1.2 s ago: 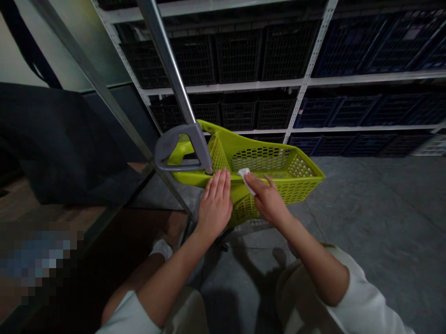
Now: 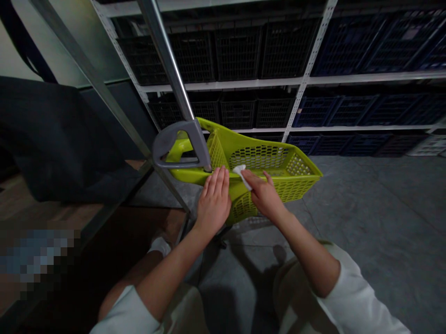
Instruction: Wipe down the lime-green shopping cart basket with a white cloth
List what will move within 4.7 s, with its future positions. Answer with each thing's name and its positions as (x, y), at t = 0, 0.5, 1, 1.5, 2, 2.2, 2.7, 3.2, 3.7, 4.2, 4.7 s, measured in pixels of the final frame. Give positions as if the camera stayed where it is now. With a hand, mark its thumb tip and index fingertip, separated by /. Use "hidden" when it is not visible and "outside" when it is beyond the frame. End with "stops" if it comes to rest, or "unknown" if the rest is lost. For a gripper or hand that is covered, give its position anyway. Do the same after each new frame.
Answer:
white cloth: (240, 173) (232, 171) (239, 171) (257, 172) (276, 173) (231, 173) (255, 170) (270, 173) (265, 174) (244, 188) (275, 178)
right hand: (256, 190)/(242, 173) (249, 195)/(232, 175) (255, 190)/(241, 173) (267, 187)/(256, 174) (281, 185)/(273, 177) (248, 194)/(231, 174) (263, 188)/(251, 175) (276, 186)/(267, 176) (275, 192)/(263, 176) (249, 193)/(243, 168) (280, 189)/(273, 172)

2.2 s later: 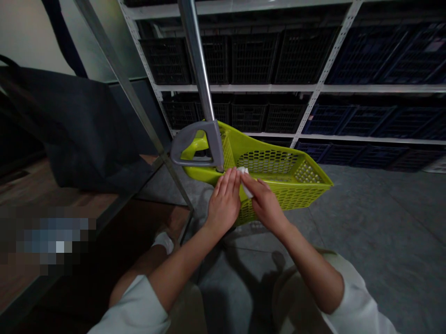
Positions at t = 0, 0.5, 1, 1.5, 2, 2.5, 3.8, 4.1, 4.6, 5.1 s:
white cloth: (243, 174) (266, 174) (281, 178) (276, 178) (254, 191) (286, 183) (273, 181) (244, 198) (285, 182) (276, 181)
right hand: (259, 197)/(243, 176) (274, 192)/(261, 178) (287, 192)/(278, 181) (285, 197)/(273, 180) (259, 196)/(255, 171) (290, 194)/(283, 177) (279, 191)/(276, 179) (252, 196)/(240, 173) (292, 190)/(288, 179) (252, 194)/(245, 173)

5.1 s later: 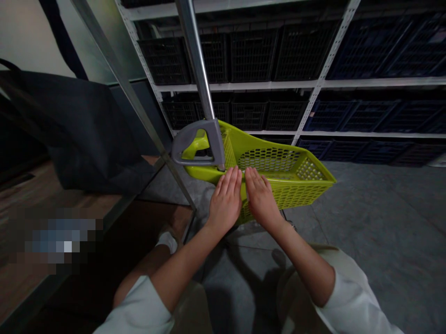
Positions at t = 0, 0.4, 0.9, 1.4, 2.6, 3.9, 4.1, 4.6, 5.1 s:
white cloth: (278, 179) (271, 178) (267, 177) (257, 176) (276, 178) (249, 174) (241, 173) (279, 177) (251, 175)
right hand: (254, 192)/(246, 171) (283, 191)/(274, 176) (272, 190)/(268, 175) (269, 193)/(260, 174) (286, 190)/(278, 176) (261, 192)/(253, 173) (253, 192)/(242, 171) (287, 189)/(282, 176) (267, 192)/(255, 172)

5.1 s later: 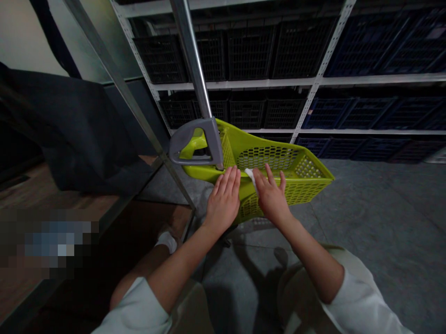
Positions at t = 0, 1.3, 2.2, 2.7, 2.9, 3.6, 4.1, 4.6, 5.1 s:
white cloth: (249, 173) (250, 183) (270, 183) (273, 183) (248, 183) (281, 184) (279, 185) (249, 182) (283, 185)
lime-green shopping cart: (252, 168) (217, 173) stops
left hand: (236, 194)/(240, 170) (244, 202)/(242, 182) (246, 205)/(251, 183) (246, 206)/(250, 183) (246, 205)/(249, 183) (249, 208)/(249, 184) stops
right hand: (266, 190)/(254, 171) (266, 196)/(253, 182) (291, 199)/(276, 182) (277, 197)/(273, 182) (257, 202)/(248, 183) (285, 195)/(280, 181) (289, 207)/(281, 183) (259, 209)/(250, 183) (285, 205)/(284, 181)

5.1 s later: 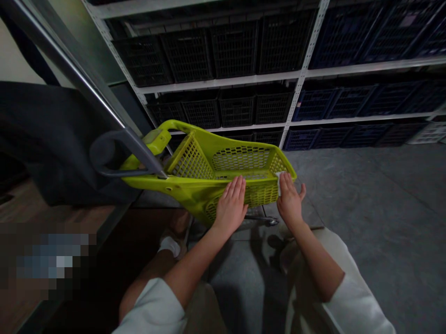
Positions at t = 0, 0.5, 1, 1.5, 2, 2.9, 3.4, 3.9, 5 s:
white cloth: (279, 178) (285, 178) (249, 179) (262, 181) (287, 179) (253, 179) (284, 182) (290, 179) (252, 180)
right hand: (283, 198)/(279, 174) (293, 196)/(286, 175) (263, 203)/(250, 180) (270, 201)/(260, 177) (291, 195)/(287, 174) (260, 201)/(248, 178) (287, 195)/(281, 174) (297, 195)/(290, 175) (262, 203)/(249, 179)

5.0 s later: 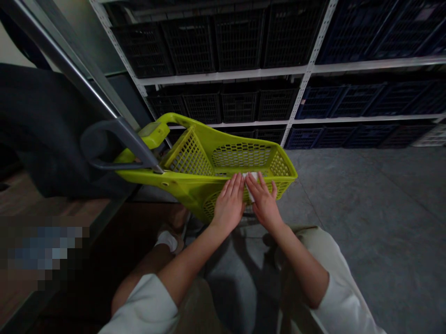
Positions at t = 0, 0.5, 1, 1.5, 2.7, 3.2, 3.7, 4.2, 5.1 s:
white cloth: (251, 177) (284, 181) (263, 177) (277, 181) (254, 176) (272, 174) (292, 176) (251, 175) (262, 175)
right hand: (260, 201)/(247, 176) (287, 194)/(283, 171) (279, 197)/(268, 174) (280, 195)/(275, 172) (269, 199)/(256, 175) (275, 197)/(268, 173) (297, 193)/(290, 174) (259, 200)/(246, 176) (277, 194)/(265, 174)

